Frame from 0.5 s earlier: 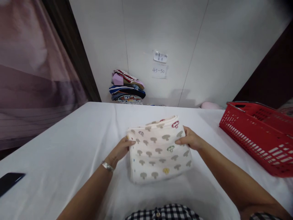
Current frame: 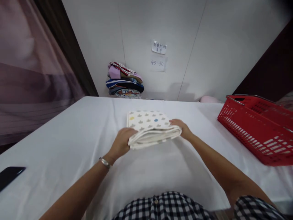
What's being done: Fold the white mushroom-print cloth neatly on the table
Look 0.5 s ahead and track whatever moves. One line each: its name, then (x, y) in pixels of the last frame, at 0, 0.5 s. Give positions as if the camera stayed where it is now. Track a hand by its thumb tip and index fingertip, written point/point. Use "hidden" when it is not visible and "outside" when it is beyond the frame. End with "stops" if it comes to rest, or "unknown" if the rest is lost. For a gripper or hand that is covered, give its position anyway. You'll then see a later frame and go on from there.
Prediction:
white mushroom-print cloth: (151, 128) (151, 138)
left hand: (135, 141)/(139, 135) (129, 157)/(139, 147)
right hand: (172, 130)/(171, 126) (177, 139)/(174, 136)

